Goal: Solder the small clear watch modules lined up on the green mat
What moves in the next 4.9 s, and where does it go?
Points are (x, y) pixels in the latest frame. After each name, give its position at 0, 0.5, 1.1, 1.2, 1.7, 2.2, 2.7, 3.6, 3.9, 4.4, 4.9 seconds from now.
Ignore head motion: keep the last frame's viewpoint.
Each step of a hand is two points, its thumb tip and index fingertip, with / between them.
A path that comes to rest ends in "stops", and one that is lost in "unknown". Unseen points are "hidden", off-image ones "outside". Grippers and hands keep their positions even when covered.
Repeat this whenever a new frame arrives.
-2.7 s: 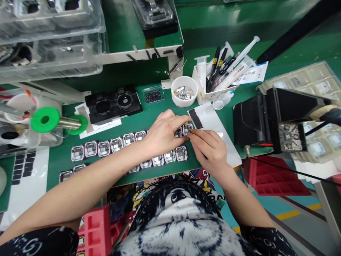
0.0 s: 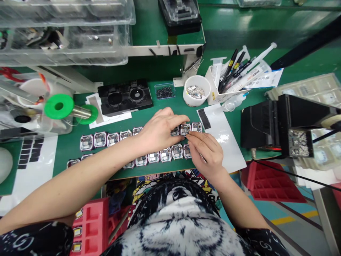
black tweezers: (198, 150) (196, 150) (195, 149) (196, 147) (202, 147) (197, 148) (196, 148) (185, 145) (185, 145) (182, 146) (186, 145)
left hand: (182, 134)/(190, 122) (182, 134)/(189, 123) (181, 134)/(190, 123) (182, 135)/(190, 123) (182, 134)/(190, 123) (183, 134)/(189, 124) (183, 134)/(190, 124) (172, 135)/(177, 121) stops
right hand: (191, 145)/(185, 137) (189, 145)/(183, 137) (189, 145)/(181, 137) (191, 145)/(183, 137) (195, 141)/(190, 135) (191, 142)/(185, 136) (191, 143)/(184, 136) (179, 141)/(172, 136) (179, 142)/(171, 137) (178, 144)/(168, 138) (181, 141)/(174, 135)

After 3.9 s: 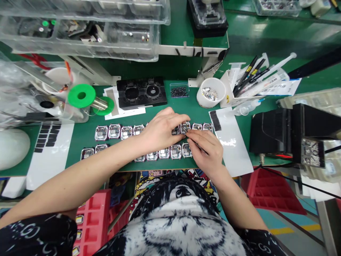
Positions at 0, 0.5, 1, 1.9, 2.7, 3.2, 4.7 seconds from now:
black tweezers: (198, 144) (194, 145) (199, 144) (196, 146) (198, 147) (207, 141) (181, 148)
left hand: (184, 133)/(190, 121) (183, 133)/(191, 122) (184, 133)/(191, 122) (185, 133)/(191, 122) (184, 133)/(191, 122) (184, 134)/(192, 122) (171, 134)/(178, 122)
right hand: (191, 141)/(186, 135) (189, 143)/(182, 135) (193, 140)/(188, 133) (190, 143)/(184, 135) (191, 141)/(186, 133) (199, 138)/(196, 133) (177, 143)/(168, 137)

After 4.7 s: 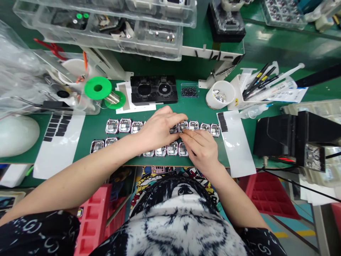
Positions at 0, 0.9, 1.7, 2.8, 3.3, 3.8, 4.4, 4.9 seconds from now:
black tweezers: (190, 146) (194, 145) (197, 145) (182, 142) (178, 143) (182, 143) (178, 144) (178, 145)
left hand: (180, 132)/(188, 121) (181, 131)/(187, 121) (181, 132)/(188, 121) (170, 133)/(175, 120) stops
right hand: (186, 141)/(179, 134) (188, 141)/(183, 134) (190, 139)/(186, 132) (176, 138)/(169, 133) (174, 140)/(166, 134) (177, 139)/(169, 131) (174, 140)/(166, 132) (174, 141)/(166, 134)

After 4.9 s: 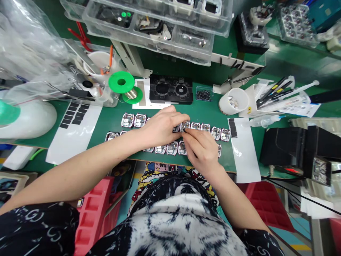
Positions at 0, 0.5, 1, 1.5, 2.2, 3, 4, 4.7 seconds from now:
black tweezers: (191, 145) (195, 145) (194, 145) (199, 146) (185, 145) (180, 143) (180, 143) (183, 144)
left hand: (182, 131)/(189, 123) (184, 132)/(189, 123) (184, 132)/(189, 123) (183, 132)/(191, 123) (172, 131)/(178, 118) (170, 129)/(179, 119) stops
right hand: (187, 141)/(182, 134) (191, 139)/(186, 132) (190, 139)/(184, 132) (192, 142)/(188, 134) (179, 140)/(173, 134) (176, 138)/(168, 131) (176, 138)/(170, 130) (179, 141)/(172, 134)

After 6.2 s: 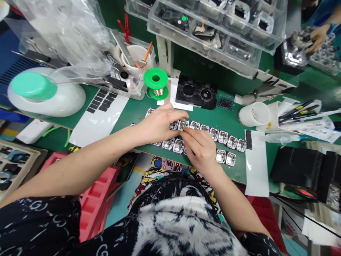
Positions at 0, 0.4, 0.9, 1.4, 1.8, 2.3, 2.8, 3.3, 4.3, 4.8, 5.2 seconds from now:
black tweezers: (190, 144) (194, 143) (189, 143) (192, 145) (193, 144) (196, 144) (185, 142) (180, 140) stops
left hand: (179, 129)/(189, 120) (181, 130)/(188, 120) (180, 130)/(188, 120) (181, 130)/(188, 120) (181, 130)/(188, 120) (182, 131)/(189, 120) (170, 129)/(178, 116) stops
right hand: (186, 140)/(179, 132) (189, 138)/(183, 130) (186, 139)/(179, 132) (187, 140)/(182, 133) (188, 138)/(184, 131) (190, 140)/(186, 132) (179, 138)/(173, 132) (175, 135)/(168, 129) (176, 136)/(169, 129) (175, 137)/(168, 128) (179, 136)/(172, 128)

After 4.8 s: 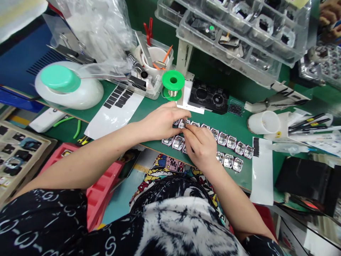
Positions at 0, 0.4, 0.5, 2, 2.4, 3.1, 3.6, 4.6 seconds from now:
black tweezers: (190, 141) (193, 142) (193, 142) (186, 129) (183, 133) (183, 134) (180, 133) (183, 132)
left hand: (182, 127)/(190, 120) (182, 128)/(190, 120) (182, 128)/(190, 120) (172, 121)/(180, 111) stops
right hand: (187, 138)/(181, 129) (190, 138)/(184, 130) (190, 138)/(185, 130) (178, 125)/(172, 122) (177, 128)/(170, 123) (177, 129)/(171, 123) (176, 130)/(169, 123) (178, 128)/(173, 121)

